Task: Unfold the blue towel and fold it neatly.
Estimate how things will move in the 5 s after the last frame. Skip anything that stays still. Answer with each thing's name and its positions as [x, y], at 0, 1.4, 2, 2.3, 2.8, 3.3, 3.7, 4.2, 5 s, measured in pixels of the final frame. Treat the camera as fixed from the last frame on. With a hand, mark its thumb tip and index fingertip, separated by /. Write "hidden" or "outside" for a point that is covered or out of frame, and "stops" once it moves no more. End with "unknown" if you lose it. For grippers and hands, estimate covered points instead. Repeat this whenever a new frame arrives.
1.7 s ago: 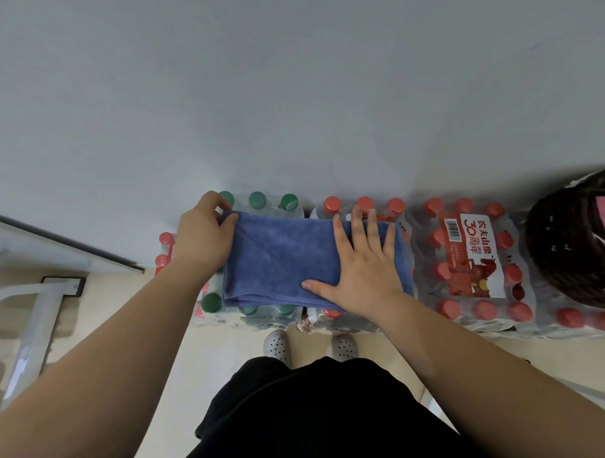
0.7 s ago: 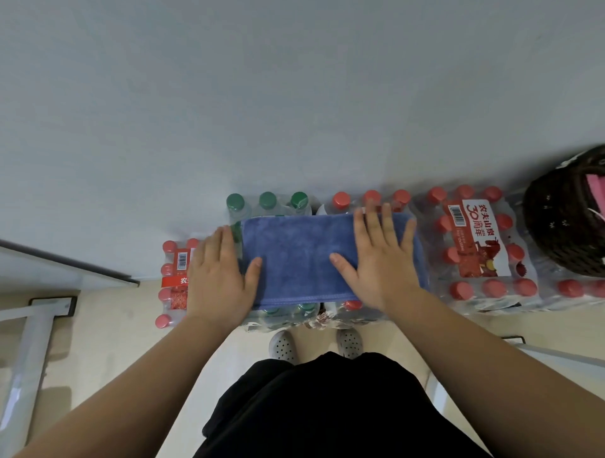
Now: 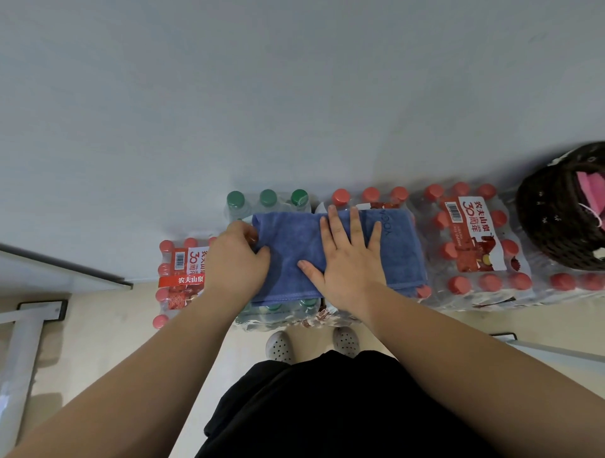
blue towel: [333, 257] [390, 248] [388, 246] [391, 248] [383, 247] [394, 261] [389, 243] [391, 247] [391, 234]
left hand: [261, 246]/[256, 242] [400, 243]/[394, 225] [423, 257]/[393, 209] [438, 282]/[395, 222] [372, 272]/[339, 260] [372, 262]/[359, 241] [366, 229]/[368, 200] [379, 251]/[371, 219] [400, 264]/[375, 211]
right hand: [301, 259]/[327, 216] [420, 258]/[404, 233] [420, 265]/[404, 218] [423, 267]/[404, 220] [391, 267]/[369, 222] [410, 289]/[401, 245] [393, 250]/[396, 186] [401, 257]/[392, 207] [407, 245]/[403, 228]

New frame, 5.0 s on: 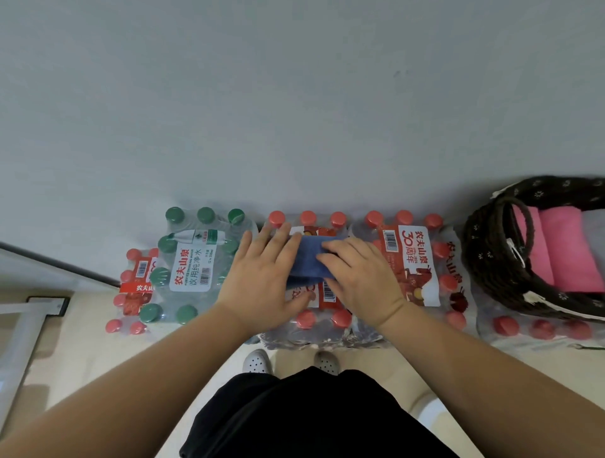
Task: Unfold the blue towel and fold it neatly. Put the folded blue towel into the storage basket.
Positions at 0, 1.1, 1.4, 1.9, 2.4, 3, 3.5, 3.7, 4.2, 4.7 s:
blue towel: [308, 259] [320, 266] [320, 263] [321, 269] [355, 262] [526, 213] [543, 238] [529, 239] [547, 242] [527, 244]
left hand: [308, 290]/[292, 234] [333, 296]/[307, 251] [331, 295]/[307, 246] [315, 279]/[302, 237] [343, 276]/[335, 258] [537, 231]/[505, 210] [565, 232]/[551, 208] [588, 237]/[565, 193] [569, 264]/[550, 201] [542, 263]/[528, 202]
right hand: [329, 271]/[324, 253] [312, 283]/[311, 230] [315, 270]/[311, 226] [328, 273]/[331, 249] [360, 266]/[370, 224] [585, 195]/[583, 165] [569, 205]/[571, 188] [546, 211]/[568, 188] [575, 263]/[552, 210] [536, 280]/[537, 212]

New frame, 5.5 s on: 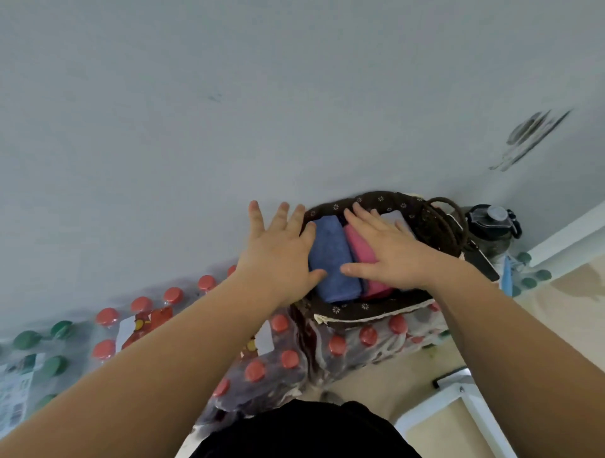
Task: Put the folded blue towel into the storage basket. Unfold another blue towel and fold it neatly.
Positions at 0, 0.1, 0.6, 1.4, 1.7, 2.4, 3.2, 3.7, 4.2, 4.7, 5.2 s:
blue towel: outside outside outside outside outside outside outside outside [154, 420] [165, 387] [179, 366]
left hand: [326, 265]/[313, 213] [319, 270]/[307, 219] [357, 406]/[359, 351] outside outside outside outside outside [11, 443]/[11, 449] [17, 395]/[2, 406] [75, 313]/[67, 315]
right hand: [339, 266]/[347, 207] [339, 255]/[354, 210] [389, 417]/[428, 366] outside outside outside outside outside [229, 387]/[224, 392] [232, 312]/[235, 306] [249, 268]/[253, 272]

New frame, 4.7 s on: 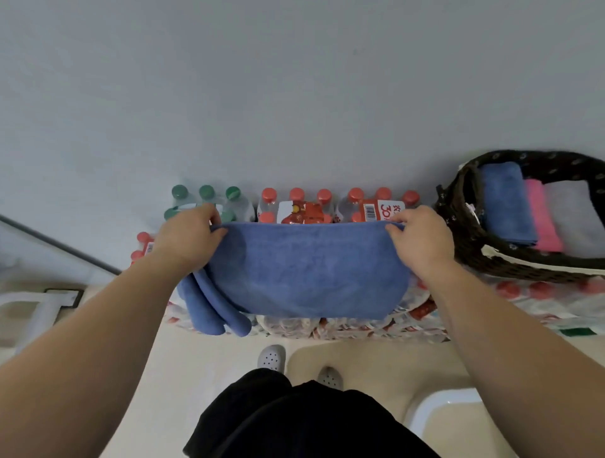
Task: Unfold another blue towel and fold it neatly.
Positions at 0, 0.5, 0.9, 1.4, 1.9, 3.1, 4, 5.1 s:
blue towel: [293, 270] [299, 250] [301, 244] [303, 242] [318, 244] [275, 238] [235, 227] [226, 226]
left hand: [222, 224]/[213, 227] [256, 181]/[250, 181] [269, 181]/[263, 181] [269, 184]/[261, 183] [218, 258]/[191, 252] [160, 216]/[157, 223] [141, 243]/[145, 234] [135, 263]/[143, 262]
right hand: [391, 222]/[390, 220] [404, 193]/[401, 199] [341, 212]/[374, 194] [355, 200]/[386, 183] [306, 244]/[322, 213] [291, 232]/[316, 206] [133, 215]/[148, 204] [143, 205]/[147, 210]

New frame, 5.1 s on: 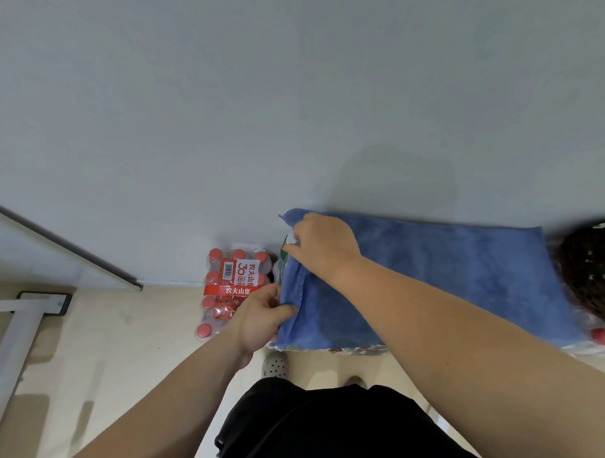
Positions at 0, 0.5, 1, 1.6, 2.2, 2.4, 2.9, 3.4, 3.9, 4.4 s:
blue towel: [421, 281] [428, 284] [445, 286] [491, 291] [510, 284] [506, 286] [524, 294] [498, 296] [477, 298] [379, 293]
left hand: [294, 313]/[291, 308] [295, 316]/[280, 324] [315, 326]/[316, 326] [453, 334]/[457, 339] [559, 332]/[570, 333] [568, 331]/[566, 333] [522, 302]/[526, 313] [457, 341]/[452, 353] [433, 367]/[429, 364] [310, 356]/[312, 350]
right hand: [289, 240]/[295, 246] [333, 234]/[336, 223] [369, 224]/[374, 216] [454, 229]/[454, 222] [528, 237]/[519, 222] [536, 247]/[527, 229] [504, 253]/[500, 230] [448, 231]/[422, 228] [422, 214]/[411, 212] [330, 205]/[320, 199]

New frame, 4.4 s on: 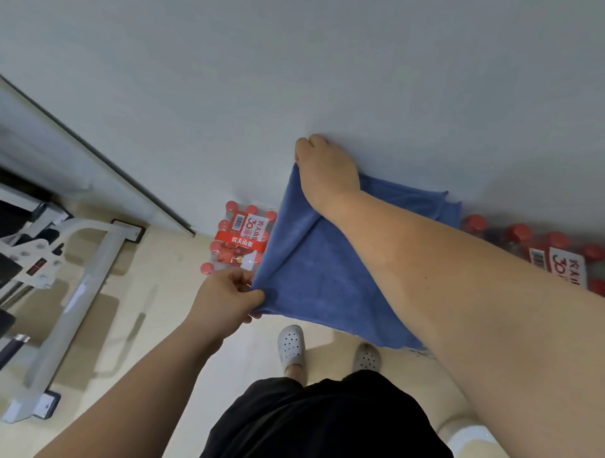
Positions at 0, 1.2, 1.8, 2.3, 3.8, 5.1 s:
blue towel: [345, 260] [350, 245] [360, 251] [356, 252] [364, 255] [348, 253]
left hand: [255, 299]/[260, 295] [413, 301]/[390, 298] [399, 306]/[388, 312] [382, 309]/[382, 316] [367, 271]/[363, 281] [288, 177]/[296, 175]
right hand: [313, 160]/[305, 153] [427, 222]/[422, 210] [422, 219]/[409, 211] [426, 228]/[412, 213] [433, 229]/[434, 207] [433, 207]/[432, 207]

